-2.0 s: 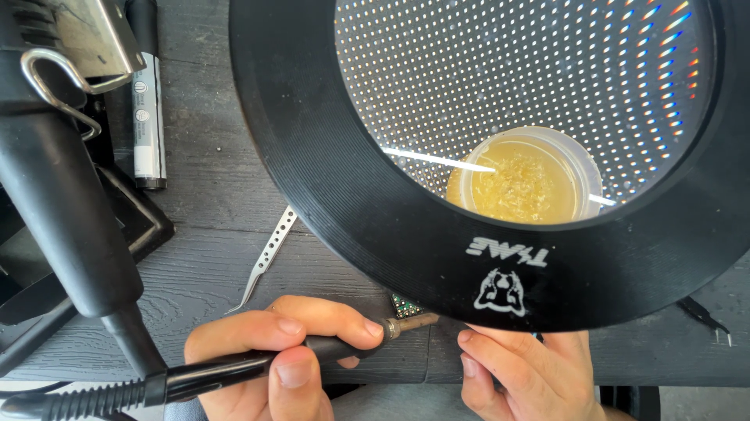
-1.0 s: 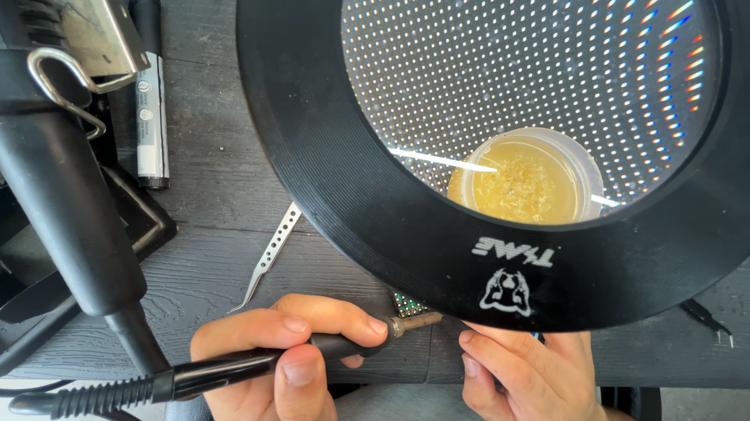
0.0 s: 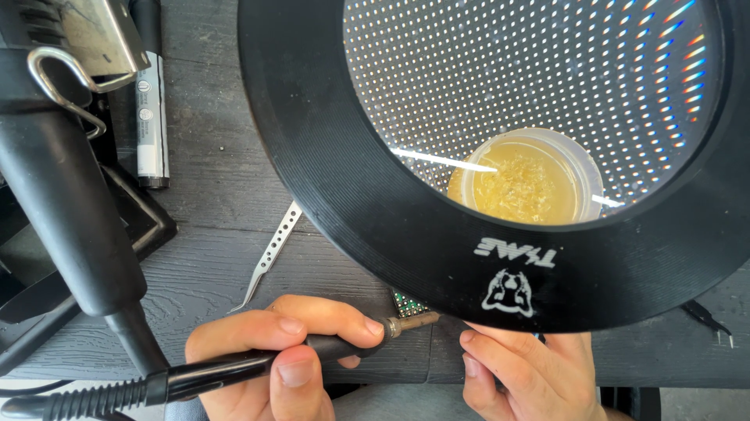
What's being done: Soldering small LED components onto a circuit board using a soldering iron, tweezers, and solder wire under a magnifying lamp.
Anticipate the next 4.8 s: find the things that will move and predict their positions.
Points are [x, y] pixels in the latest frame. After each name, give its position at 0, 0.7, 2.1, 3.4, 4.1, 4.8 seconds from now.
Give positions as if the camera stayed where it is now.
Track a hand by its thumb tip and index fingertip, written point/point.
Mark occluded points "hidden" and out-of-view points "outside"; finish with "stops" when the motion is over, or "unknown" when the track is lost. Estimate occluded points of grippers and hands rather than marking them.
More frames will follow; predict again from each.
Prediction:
black soldering iron: [265, 361] [264, 361] [268, 397] [272, 372] [271, 372] [258, 371]
blue solder wire spool: [539, 338] [540, 337] [527, 358] [496, 346] [521, 354] [522, 344]
left hand: [288, 345]/[287, 328] [289, 344]/[285, 326] [293, 385]/[293, 359] [299, 360]/[298, 341] [300, 360]/[298, 341] [290, 360]/[290, 338]
right hand: [477, 357]/[469, 340] [478, 357]/[469, 339] [499, 376]/[534, 344] [456, 373]/[501, 344] [491, 358]/[522, 340] [479, 366]/[470, 341]

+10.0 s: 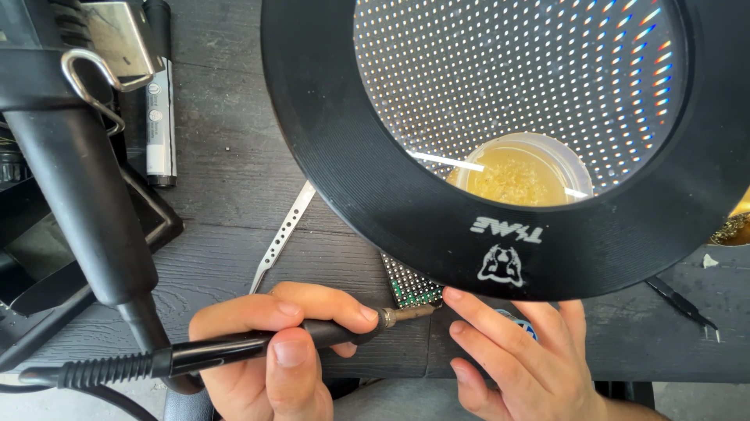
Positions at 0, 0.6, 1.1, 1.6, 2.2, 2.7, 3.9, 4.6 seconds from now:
black soldering iron: [258, 344] [260, 342] [270, 335] [270, 335] [267, 337] stops
left hand: [285, 331]/[285, 315] [286, 330]/[286, 314] [300, 321]/[293, 308] [298, 322]/[292, 306] [294, 323]/[288, 308] stops

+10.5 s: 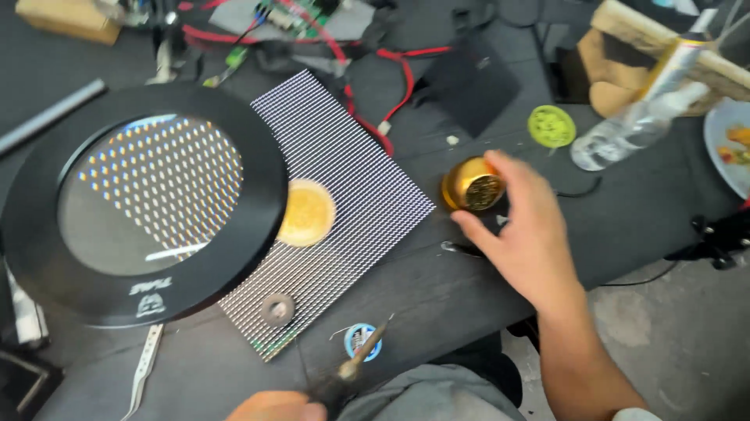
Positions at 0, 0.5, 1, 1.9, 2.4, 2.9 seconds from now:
black soldering iron: [325, 398] [538, 362] outside outside outside outside
gold soldering tip cleaner: [473, 185] [481, 238] [484, 202] [452, 204] stops
black tweezers: [466, 249] [466, 249] [466, 249] [474, 265] [513, 257] [461, 278]
left hand: [351, 386]/[339, 395] [544, 388]/[557, 381] outside outside outside outside
right hand: [461, 216]/[490, 162] [479, 264]/[526, 208] [466, 239]/[496, 176] [435, 303]/[439, 273] [482, 271]/[490, 266] [414, 299]/[411, 289]

